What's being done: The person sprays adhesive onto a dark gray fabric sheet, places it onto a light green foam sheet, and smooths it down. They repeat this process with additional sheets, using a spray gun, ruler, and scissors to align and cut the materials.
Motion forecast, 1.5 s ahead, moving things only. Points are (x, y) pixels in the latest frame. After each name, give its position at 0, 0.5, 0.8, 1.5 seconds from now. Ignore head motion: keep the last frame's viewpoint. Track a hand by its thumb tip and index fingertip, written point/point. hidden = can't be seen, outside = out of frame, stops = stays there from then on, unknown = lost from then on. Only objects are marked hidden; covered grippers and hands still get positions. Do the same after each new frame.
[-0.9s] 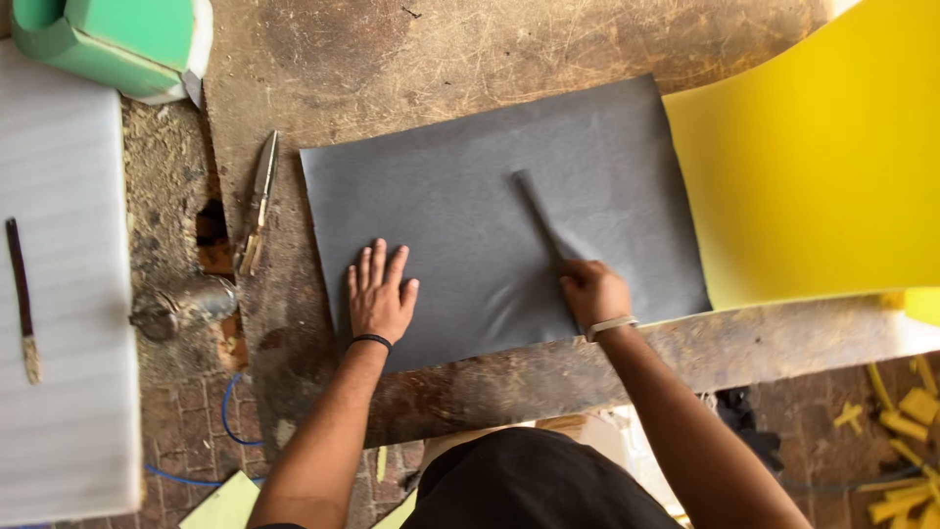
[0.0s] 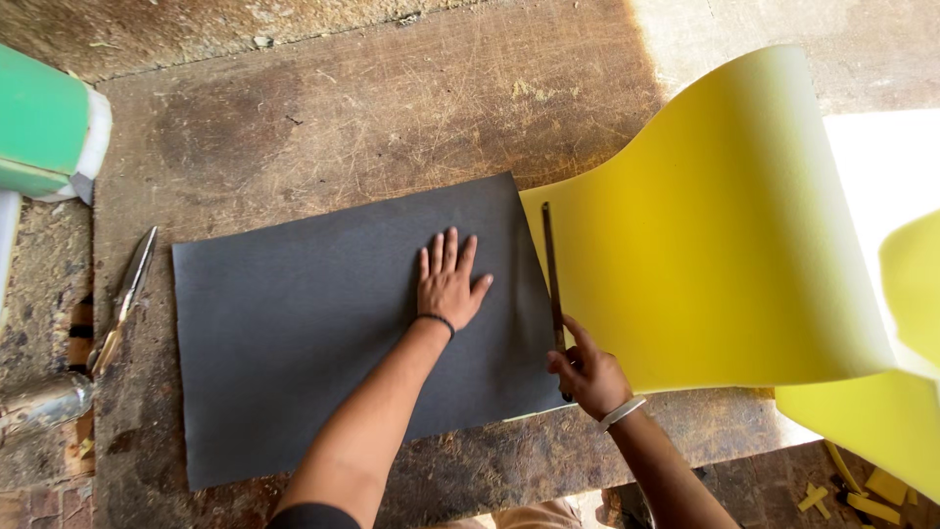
long dark metal blade: (555, 297) (548, 259) (543, 259) (569, 263)
left hand: (490, 278)/(473, 235) (528, 237)/(515, 198) (529, 237)/(517, 198) (395, 243)/(368, 213)
right hand: (557, 356)/(566, 320) (561, 306)/(562, 272) (553, 303)/(556, 267) (575, 317)/(580, 300)

